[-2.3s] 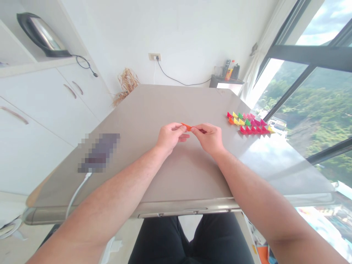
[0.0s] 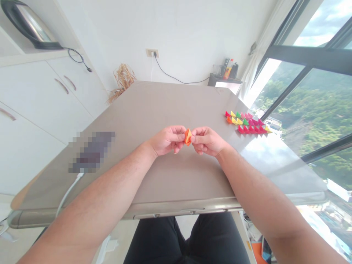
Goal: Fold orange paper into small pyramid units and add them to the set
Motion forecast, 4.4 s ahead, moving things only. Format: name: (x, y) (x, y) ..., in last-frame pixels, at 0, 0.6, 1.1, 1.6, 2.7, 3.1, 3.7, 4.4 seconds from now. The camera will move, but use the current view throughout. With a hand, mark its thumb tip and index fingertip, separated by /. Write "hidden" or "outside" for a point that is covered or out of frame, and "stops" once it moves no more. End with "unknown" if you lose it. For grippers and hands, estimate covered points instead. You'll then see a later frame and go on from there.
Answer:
orange folded paper: (188, 137) (188, 138) (186, 140) (186, 138) (188, 130) (187, 131) (184, 135) (187, 137)
left hand: (190, 136)/(185, 139) (186, 135)/(184, 140) (187, 137)/(181, 141) (188, 134)/(180, 140) (190, 129)/(188, 129) (190, 127)/(187, 130) (187, 125)/(187, 129) (192, 131)/(187, 135)
right hand: (189, 139)/(192, 141) (191, 137)/(192, 141) (190, 139)/(191, 143) (189, 139)/(193, 142) (187, 129)/(189, 131) (185, 129)/(188, 132) (183, 130)/(187, 136) (186, 131)/(190, 135)

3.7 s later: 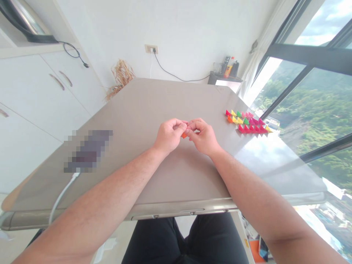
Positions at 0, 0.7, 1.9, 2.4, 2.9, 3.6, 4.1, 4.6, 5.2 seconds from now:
orange folded paper: (184, 134) (187, 136) (187, 130) (184, 132) (185, 126) (188, 132) (188, 137) (187, 138) (187, 141)
left hand: (187, 124)/(187, 128) (192, 130)/(186, 134) (190, 126)/(187, 124) (187, 126)/(185, 127) (189, 128)/(186, 119) (188, 137)/(186, 132) (188, 139)/(186, 140) stops
right hand: (183, 129)/(187, 136) (186, 130)/(190, 134) (184, 128)/(190, 127) (185, 129)/(187, 128) (188, 128)/(192, 127) (189, 134)/(191, 132) (189, 142)/(191, 142) (189, 143)/(190, 144) (186, 144)/(190, 145)

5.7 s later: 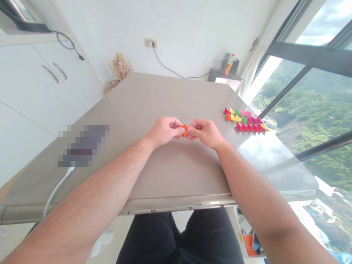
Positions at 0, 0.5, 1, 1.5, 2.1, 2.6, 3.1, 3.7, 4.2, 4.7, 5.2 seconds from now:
orange folded paper: (185, 131) (186, 126) (182, 130) (182, 128) (182, 120) (182, 119) (183, 121) (184, 118) (182, 117) (181, 122) (184, 122)
left hand: (189, 130)/(184, 131) (187, 124)/(184, 118) (185, 123)/(184, 123) (184, 120)/(182, 120) (180, 116)/(179, 114) (181, 120)/(181, 117) (187, 125)/(187, 119) (184, 120)/(184, 119) (184, 122)/(181, 116) (182, 120)/(176, 117) (185, 120)/(179, 122)
right hand: (184, 129)/(190, 132) (184, 123)/(190, 127) (182, 125)/(188, 123) (181, 124)/(186, 122) (186, 124)/(185, 120) (188, 123)/(185, 121) (188, 126)/(185, 121) (188, 123)/(190, 124) (183, 124)/(185, 123) (181, 129)/(183, 129) (181, 129)/(185, 129)

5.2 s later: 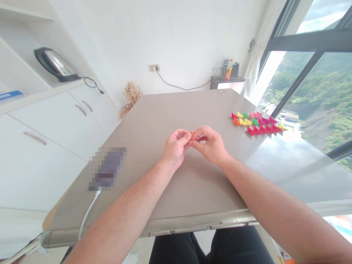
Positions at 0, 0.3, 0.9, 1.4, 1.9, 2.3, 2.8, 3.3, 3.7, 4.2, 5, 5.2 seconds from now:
left hand: (192, 133)/(187, 136) (194, 134)/(189, 137) (192, 134)/(190, 137) (198, 140)/(194, 134) (200, 140)/(194, 137) (198, 139)/(194, 135) (195, 137)/(190, 130) (194, 136)/(190, 135) (198, 141)/(195, 138) (196, 138)/(194, 137) stops
right hand: (191, 142)/(194, 142) (190, 143)/(194, 143) (190, 141)/(195, 141) (193, 138)/(198, 135) (195, 135)/(196, 136) (197, 135)/(199, 136) (193, 140)/(198, 141) (196, 138)/(196, 131) (193, 140)/(199, 139) (195, 139)/(196, 139) (201, 141)/(196, 138) (201, 140)/(196, 139)

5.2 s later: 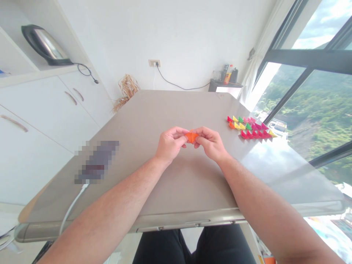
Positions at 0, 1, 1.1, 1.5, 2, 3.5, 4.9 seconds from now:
right hand: (197, 140)/(192, 138) (194, 135)/(194, 132) (192, 136)/(195, 136) (190, 137)/(194, 141) (190, 135)/(195, 137) (193, 138)/(192, 137) (190, 136)/(191, 138)

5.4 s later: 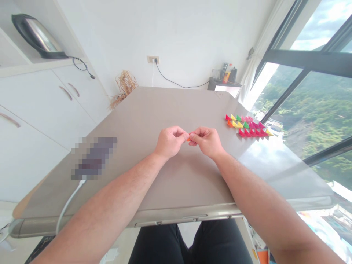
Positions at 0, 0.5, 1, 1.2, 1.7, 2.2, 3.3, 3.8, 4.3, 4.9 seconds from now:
left hand: (188, 135)/(186, 139) (187, 131)/(185, 134) (188, 130)/(187, 132) (191, 132)/(190, 132) (192, 136)/(189, 136) (192, 135)/(188, 136) (197, 134)/(190, 135) (197, 135)/(189, 134) (193, 133)/(189, 133) (189, 136)/(187, 140)
right hand: (188, 136)/(190, 139) (190, 135)/(191, 131) (189, 134)/(190, 133) (189, 133)/(190, 133) (189, 135)/(191, 136) (187, 135)/(190, 135) (192, 131)/(194, 136) (190, 135)/(191, 137) (193, 132)/(193, 136) (192, 139)/(194, 143)

